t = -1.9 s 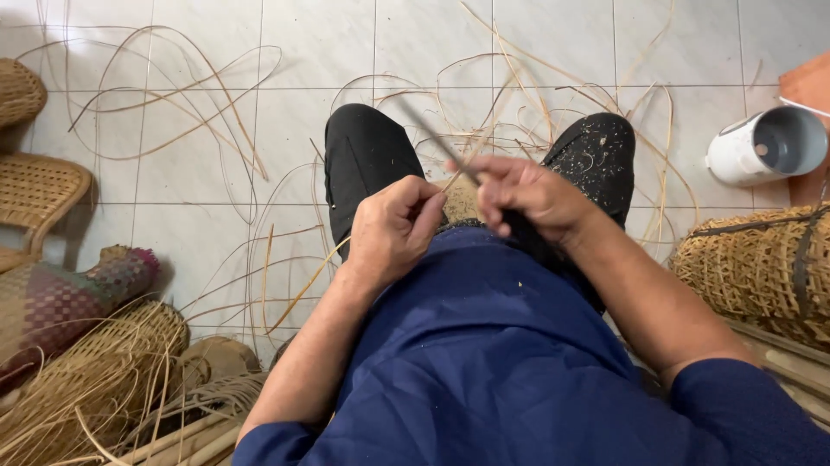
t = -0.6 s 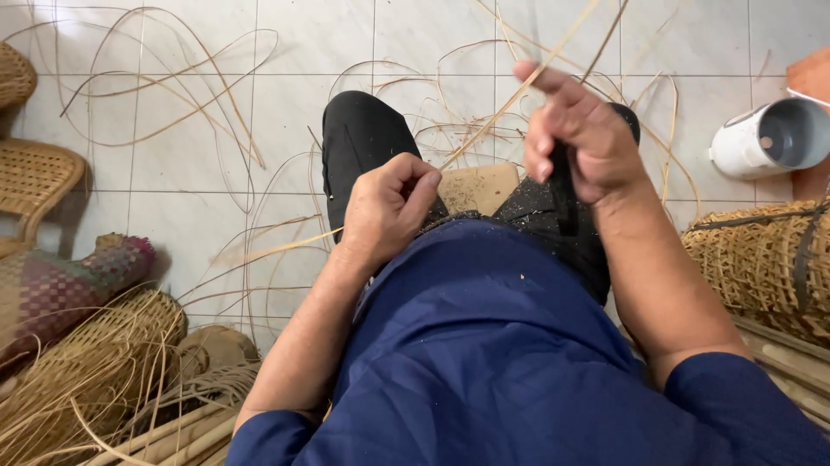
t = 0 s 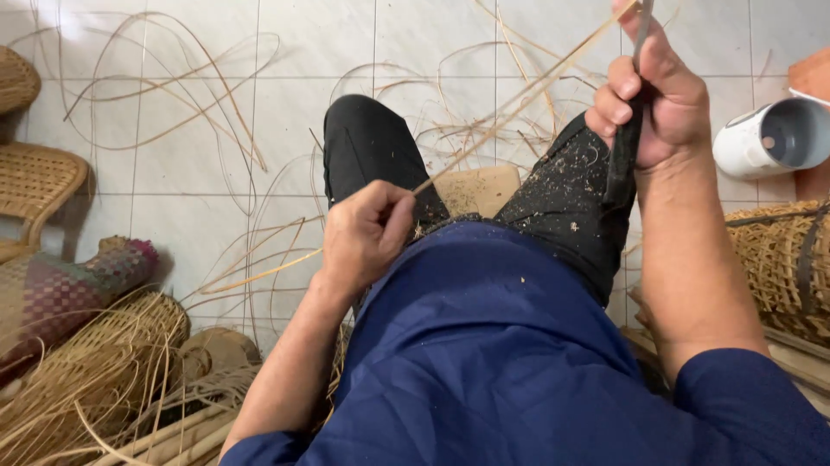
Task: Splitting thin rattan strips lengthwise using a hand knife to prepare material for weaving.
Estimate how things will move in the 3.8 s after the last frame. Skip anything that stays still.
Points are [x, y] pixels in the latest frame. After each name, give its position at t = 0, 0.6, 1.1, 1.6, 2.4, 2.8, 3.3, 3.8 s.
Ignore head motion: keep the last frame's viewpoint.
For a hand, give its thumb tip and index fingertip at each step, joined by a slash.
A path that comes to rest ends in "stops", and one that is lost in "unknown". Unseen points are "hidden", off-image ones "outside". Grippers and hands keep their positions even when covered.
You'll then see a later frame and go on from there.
black-handled knife: [637, 62] [611, 68] [500, 145] [499, 159] [509, 138] [499, 164] [633, 117] [542, 108]
long thin rattan strip: [467, 153] [468, 152] [460, 172] [445, 156] [462, 167] [448, 156] [455, 150] [463, 155]
left hand: [409, 200]/[408, 209] [413, 201]/[416, 203] [437, 207]/[436, 211] [424, 194]/[426, 200] [443, 195]/[439, 199] [421, 194]/[419, 202] [412, 196]/[410, 206] [435, 187]/[434, 194]
right hand: [646, 50]/[609, 18] [606, 83]/[582, 47] [512, 161]/[487, 123] [516, 176]/[490, 150] [519, 158]/[496, 119] [513, 183]/[483, 159] [620, 85]/[595, 37] [536, 134]/[514, 88]

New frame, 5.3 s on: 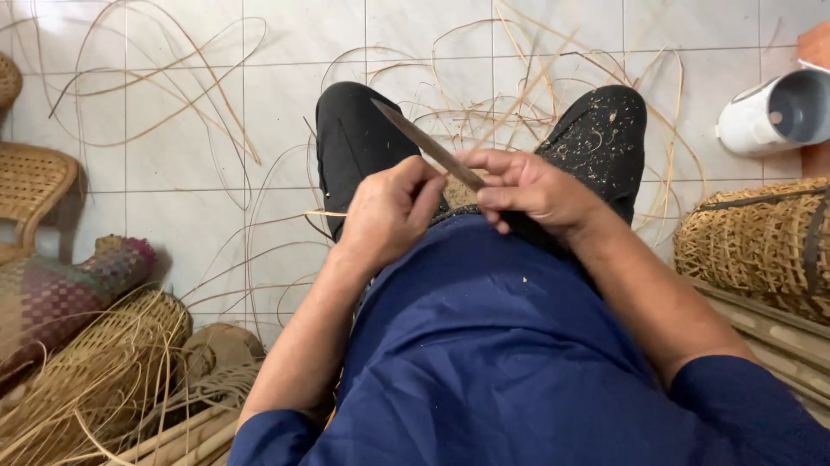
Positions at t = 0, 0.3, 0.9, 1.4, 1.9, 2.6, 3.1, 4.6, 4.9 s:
black-handled knife: [472, 180] [547, 86] [457, 176] [564, 74] [673, 76] [525, 111] [487, 189] [495, 139] [509, 129]
long thin rattan strip: [469, 154] [462, 121] [475, 139] [468, 147] [460, 163] [454, 174] [461, 158] [451, 157] [457, 170]
left hand: [437, 183]/[436, 186] [414, 164]/[416, 157] [437, 172]/[435, 193] [422, 198]/[418, 209] [383, 222]/[379, 233] [404, 245]/[405, 245] [415, 200]/[418, 205] [422, 198]/[421, 208] [424, 218]/[421, 227]
right hand: [486, 190]/[463, 158] [551, 110]/[534, 63] [468, 190]/[445, 162] [560, 93]/[534, 46] [660, 44]/[648, 11] [534, 125]/[511, 88] [513, 204]/[482, 170] [515, 162]/[487, 135] [522, 138]/[502, 115]

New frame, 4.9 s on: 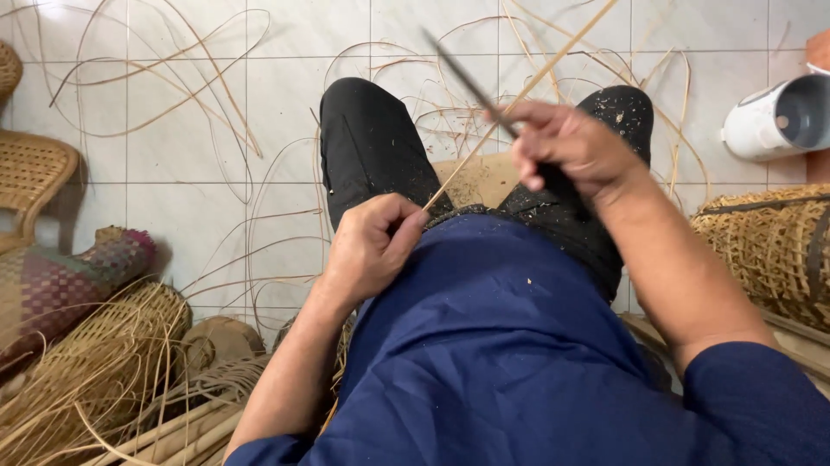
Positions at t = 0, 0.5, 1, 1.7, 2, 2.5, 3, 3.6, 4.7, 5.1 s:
black-handled knife: [508, 129] [477, 174] [460, 184] [470, 164] [477, 152] [604, 78] [523, 120] [591, 103] [473, 173] [515, 104]
long thin rattan strip: [456, 171] [466, 143] [461, 150] [449, 178] [452, 177] [442, 175] [449, 185] [451, 187] [471, 146] [467, 166]
left hand: [424, 220]/[420, 229] [430, 197]/[427, 204] [437, 188]/[434, 198] [432, 209]/[433, 218] [432, 213]/[433, 222] [408, 237]/[408, 247] [410, 241]/[415, 248] [396, 254]/[399, 261] [444, 194]/[444, 202] [443, 206]/[444, 214]
right hand: [522, 138]/[501, 115] [494, 186]/[465, 162] [474, 193]/[449, 161] [475, 179]/[452, 145] [483, 159]/[464, 129] [591, 56]/[574, 35] [521, 132]/[501, 98] [581, 83]/[565, 41] [480, 190]/[458, 154] [505, 132]/[487, 108]

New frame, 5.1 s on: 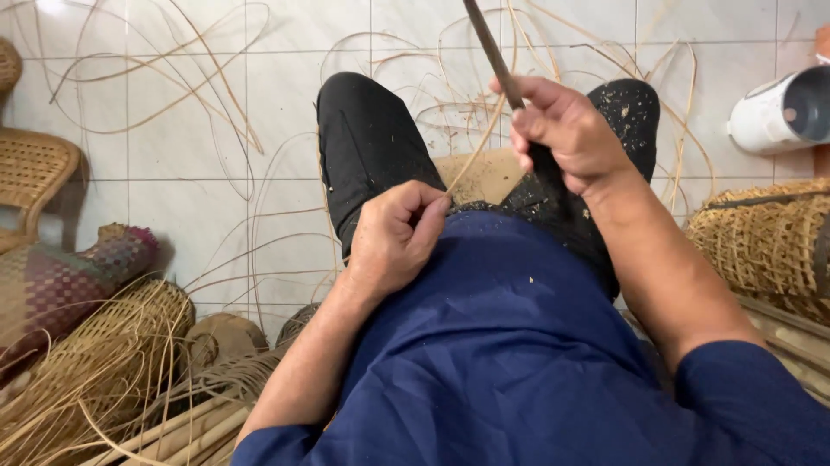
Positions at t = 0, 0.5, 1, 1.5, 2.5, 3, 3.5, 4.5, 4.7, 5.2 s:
black-handled knife: [516, 104] [509, 120] [526, 126] [640, 79] [474, 171] [544, 84] [482, 151] [600, 132] [462, 178] [528, 113]
long thin rattan strip: [467, 166] [465, 166] [466, 173] [460, 173] [468, 141] [462, 150] [454, 167] [424, 165] [462, 152] [459, 155]
left hand: [442, 206]/[444, 215] [436, 210]/[439, 214] [427, 221]/[429, 227] [400, 244]/[401, 251] [433, 195]/[434, 202] [424, 198]/[424, 210] [438, 194]/[439, 199] [402, 210]/[402, 221] [440, 190]/[438, 199] [424, 200]/[424, 211]
right hand: [505, 132]/[488, 107] [507, 139]/[486, 120] [524, 148]/[495, 112] [623, 45]/[602, 12] [492, 182]/[463, 150] [542, 103]/[515, 67] [486, 166]/[459, 134] [577, 108]/[547, 88] [481, 192]/[454, 164] [527, 129]/[501, 96]

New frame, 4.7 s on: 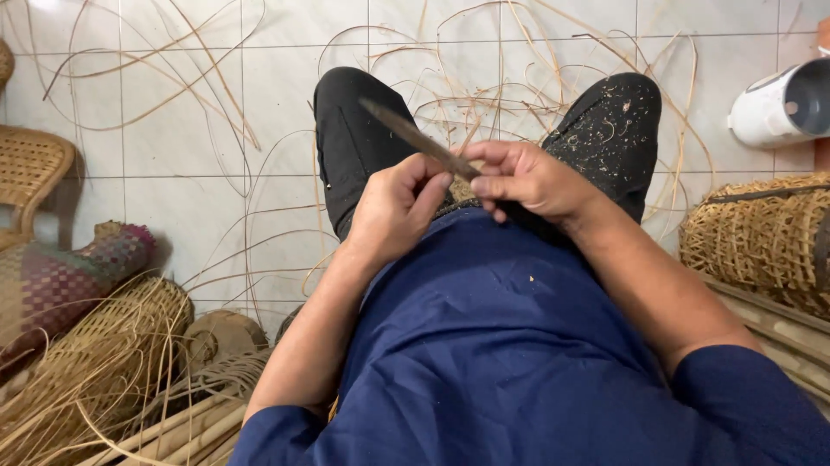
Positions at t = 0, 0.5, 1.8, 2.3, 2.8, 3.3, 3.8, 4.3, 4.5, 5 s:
black-handled knife: [464, 171] [532, 106] [477, 179] [641, 101] [541, 102] [465, 176] [509, 145] [475, 171] [463, 197] [492, 148]
long thin rattan strip: [464, 145] [462, 148] [439, 174] [428, 172] [469, 138] [475, 138] [461, 162] [449, 185] [466, 157] [464, 177]
left hand: [441, 183]/[440, 191] [426, 193]/[425, 204] [419, 207]/[423, 217] [405, 213]/[405, 224] [424, 177]/[428, 181] [445, 175]/[445, 192] [432, 204]/[433, 217] [435, 215]/[436, 226] stops
right hand: [483, 186]/[456, 157] [531, 122]/[505, 88] [497, 189]/[466, 155] [628, 72]/[611, 40] [546, 118]/[519, 83] [477, 190]/[457, 162] [521, 160]/[497, 134] [479, 189]/[455, 148] [468, 204]/[444, 182] [494, 165]/[474, 138]

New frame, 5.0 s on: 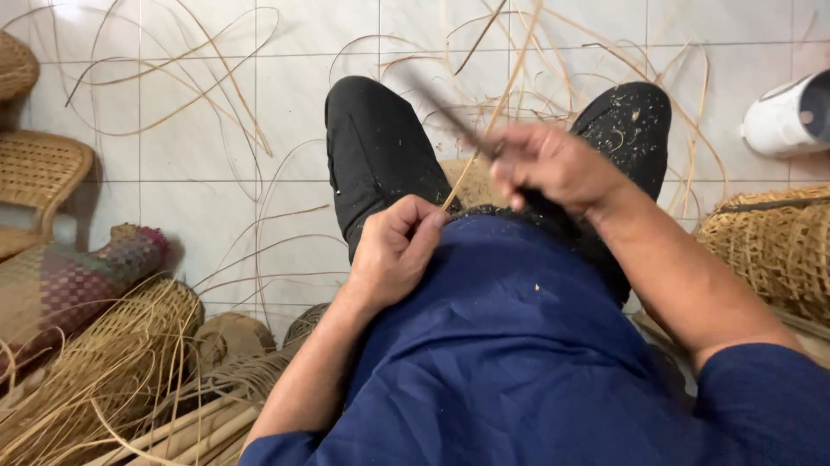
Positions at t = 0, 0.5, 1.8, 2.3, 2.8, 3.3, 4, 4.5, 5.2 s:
black-handled knife: [488, 150] [471, 167] [525, 107] [494, 142] [524, 108] [591, 132] [466, 176] [528, 115] [582, 116]
long thin rattan strip: [460, 180] [448, 188] [450, 152] [456, 151] [461, 165] [449, 150] [469, 143] [458, 167] [458, 190]
left hand: [438, 217]/[440, 228] [434, 214]/[438, 225] [417, 190]/[423, 183] [425, 183]/[427, 198] [436, 194]/[435, 205] [413, 196]/[413, 203] [441, 183]/[440, 188] [430, 210]/[430, 218] [421, 239]/[418, 245]
right hand: [490, 167]/[470, 141] [479, 170]/[458, 147] [529, 122]/[502, 94] [498, 151]/[475, 129] [519, 125]/[501, 102] [579, 120]/[553, 88] [476, 186]/[456, 156] [526, 132]/[506, 104] [576, 96]/[558, 64]

